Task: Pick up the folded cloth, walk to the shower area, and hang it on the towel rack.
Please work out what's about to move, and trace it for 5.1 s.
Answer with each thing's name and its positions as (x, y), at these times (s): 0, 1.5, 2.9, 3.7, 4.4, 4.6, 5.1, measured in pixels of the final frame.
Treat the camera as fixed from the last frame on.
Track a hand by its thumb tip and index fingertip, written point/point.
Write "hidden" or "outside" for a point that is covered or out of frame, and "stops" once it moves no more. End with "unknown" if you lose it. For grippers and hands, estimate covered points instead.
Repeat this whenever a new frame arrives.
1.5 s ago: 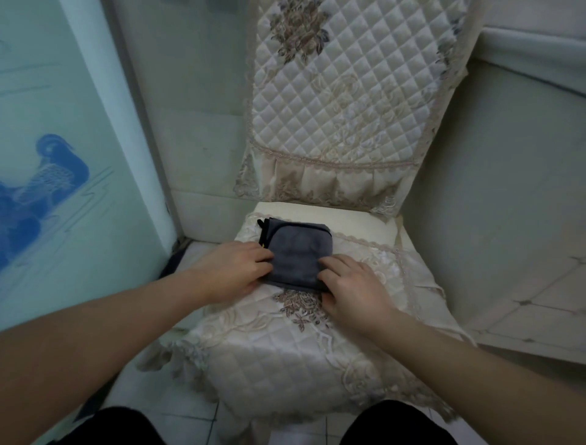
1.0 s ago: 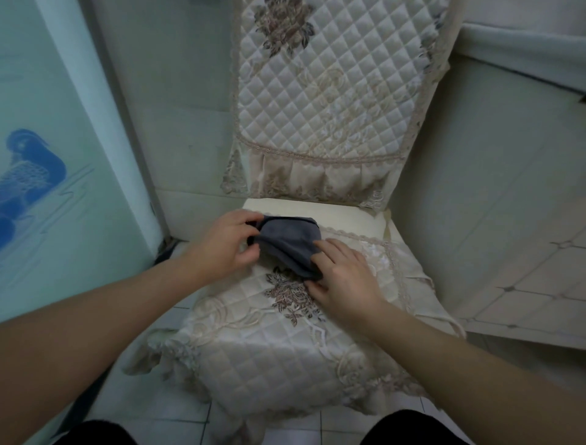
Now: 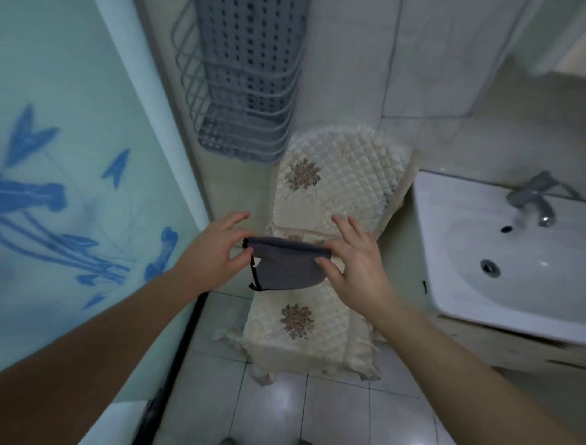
gray folded cloth: (287, 263) hidden hidden hidden outside outside outside

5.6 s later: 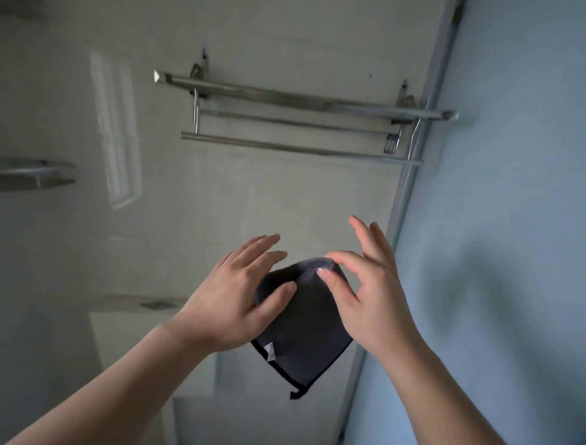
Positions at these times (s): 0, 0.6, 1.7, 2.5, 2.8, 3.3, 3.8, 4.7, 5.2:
gray folded cloth: (302, 326) (352, 222) (357, 106) (347, 119) (347, 122) (347, 123) (347, 123) (349, 116) (347, 114)
left hand: (291, 285)/(285, 256) (333, 210)/(326, 193) (339, 57)/(333, 54) (330, 79)/(322, 80) (327, 81)/(318, 83) (350, 44)/(337, 94) (347, 50)/(335, 99) (351, 19)/(342, 80) (351, 46)/(344, 88)
right hand: (323, 268)/(322, 263) (379, 173)/(376, 167) (402, 69)/(401, 70) (364, 37)/(361, 76) (359, 49)/(357, 88) (359, 54)/(355, 94) (364, 55)/(358, 92) (367, 62)/(360, 100) (374, 69)/(365, 90)

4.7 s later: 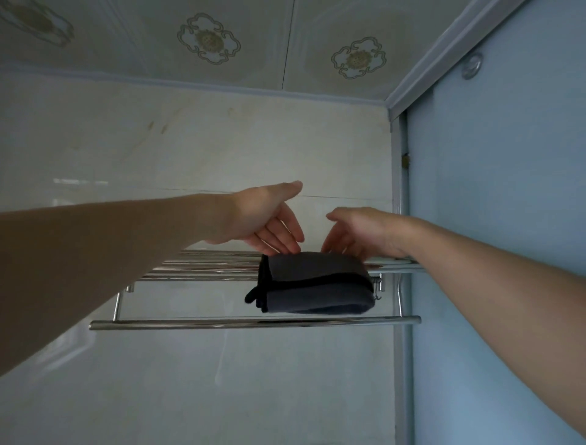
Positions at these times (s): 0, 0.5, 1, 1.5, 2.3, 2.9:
left hand: (299, 185)/(300, 242) (304, 208)/(303, 249) (309, 257)/(305, 257) (312, 261)/(301, 256) (299, 230)/(287, 242) (288, 216)/(276, 243)
right hand: (326, 218)/(326, 255) (335, 228)/(329, 249) (332, 260)/(326, 263) (333, 265)/(323, 252) (330, 231)/(328, 236) (305, 225)/(307, 242)

